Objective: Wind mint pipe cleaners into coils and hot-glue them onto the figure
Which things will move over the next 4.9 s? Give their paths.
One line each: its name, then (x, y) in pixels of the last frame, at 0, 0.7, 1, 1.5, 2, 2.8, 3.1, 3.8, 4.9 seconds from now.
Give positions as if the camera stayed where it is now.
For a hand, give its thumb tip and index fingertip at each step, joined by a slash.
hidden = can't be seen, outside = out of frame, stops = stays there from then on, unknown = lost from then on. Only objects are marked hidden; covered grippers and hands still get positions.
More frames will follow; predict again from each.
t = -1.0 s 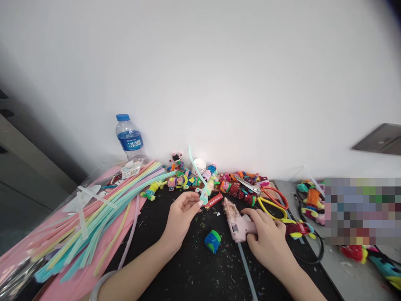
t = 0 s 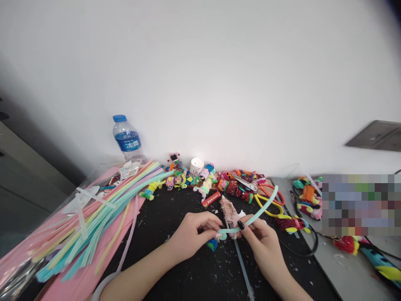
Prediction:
mint pipe cleaner with coiled end: (247, 224) (251, 231) (252, 234) (250, 237) (250, 238) (251, 239) (250, 233) (251, 226) (251, 230)
left hand: (220, 234)/(224, 228) (217, 220)/(214, 212) (216, 218)/(214, 210) (217, 219)/(213, 212) (218, 220)/(214, 215) (222, 224)/(217, 220) (219, 222)/(215, 216) (219, 227)/(220, 220) (222, 227)/(218, 221)
right hand: (239, 223)/(238, 228) (235, 227)/(233, 232) (234, 230)/(230, 232) (232, 233)/(226, 235) (231, 236)/(225, 235) (230, 237)/(224, 236) (231, 232)/(229, 232) (235, 229)/(230, 228) (230, 231)/(227, 235)

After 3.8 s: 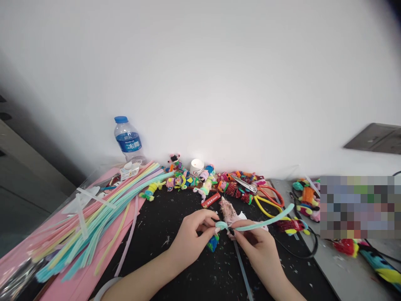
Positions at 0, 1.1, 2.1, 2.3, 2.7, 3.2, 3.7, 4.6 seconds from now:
right hand: (234, 230)/(230, 229) (230, 232)/(226, 236) (229, 234)/(226, 241) (229, 233)/(226, 240) (229, 233)/(226, 241) stops

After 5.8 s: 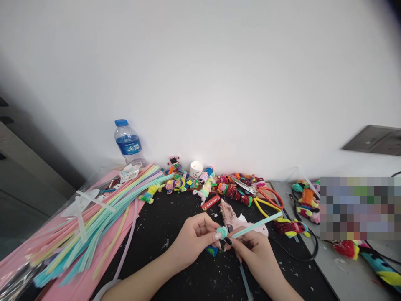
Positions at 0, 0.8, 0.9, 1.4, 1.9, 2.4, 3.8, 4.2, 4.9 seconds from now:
mint pipe cleaner with coiled end: (246, 230) (245, 230) (245, 230) (245, 230) (245, 229) (241, 223) (237, 224) stops
left hand: (225, 235)/(219, 232) (224, 236)/(218, 233) (224, 235)/(218, 233) (224, 235)/(218, 233) (223, 233)/(219, 228) (222, 237)/(222, 229) (225, 243)/(222, 232) stops
right hand: (227, 237)/(226, 244) (227, 237)/(227, 247) (227, 236)/(227, 247) (227, 237)/(226, 247) (229, 234)/(228, 241) (230, 232)/(230, 244) (229, 237)/(235, 254) (228, 236)/(234, 256) (229, 238)/(235, 257)

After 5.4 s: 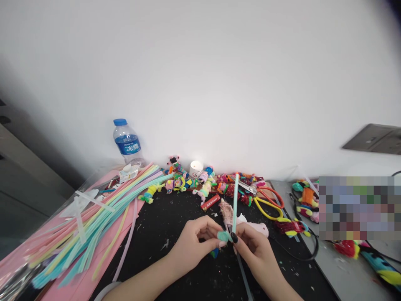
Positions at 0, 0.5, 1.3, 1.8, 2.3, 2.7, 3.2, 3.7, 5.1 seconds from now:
mint pipe cleaner with coiled end: (234, 219) (237, 221) (235, 220) (235, 220) (232, 217) (212, 194) (205, 190) (210, 193) (207, 192)
pink hot glue gun: (231, 219) (231, 219) (231, 219) (231, 219) (231, 219) (233, 223) (248, 219) (246, 222) (247, 222)
left hand: (226, 243)/(223, 235) (226, 243)/(226, 240) (226, 241)/(225, 237) (226, 242)/(226, 240) (224, 236)/(222, 232) (210, 213)/(209, 209) (205, 208)/(204, 203) (209, 213)/(208, 209) (207, 210)/(206, 206)
right hand: (232, 234)/(234, 246) (233, 233)/(232, 238) (230, 233)/(231, 240) (232, 231)/(236, 241) (242, 226)/(238, 222) (250, 234)/(236, 213) (241, 225)/(235, 216) (237, 230)/(232, 220) (237, 229)/(233, 221)

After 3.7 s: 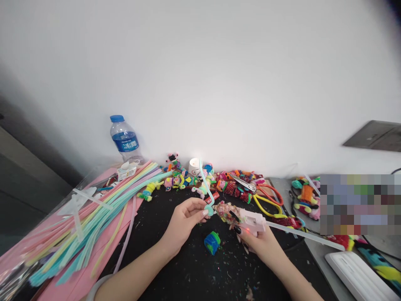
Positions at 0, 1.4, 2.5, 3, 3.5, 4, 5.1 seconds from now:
right hand: (236, 227)/(231, 217) (236, 227)/(232, 218) (236, 226)/(233, 220) (236, 225)/(233, 219) (235, 229)/(230, 225) (237, 227)/(234, 225) (235, 230)/(228, 222)

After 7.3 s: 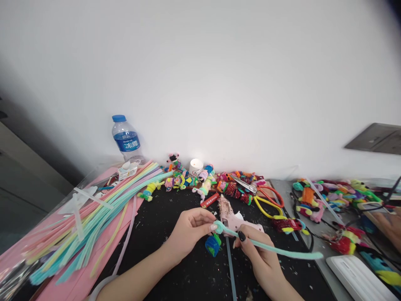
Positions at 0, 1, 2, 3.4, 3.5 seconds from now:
mint pipe cleaner with coiled end: (258, 244) (248, 221) (247, 237) (244, 247) (243, 247)
left hand: (219, 227)/(216, 222) (217, 224)/(212, 217) (214, 218)/(209, 213) (215, 221)/(211, 215) (215, 222)/(210, 216)
right hand: (241, 234)/(239, 252) (241, 235)/(241, 219) (235, 231)/(230, 238) (229, 240)/(220, 240) (228, 239)/(220, 240)

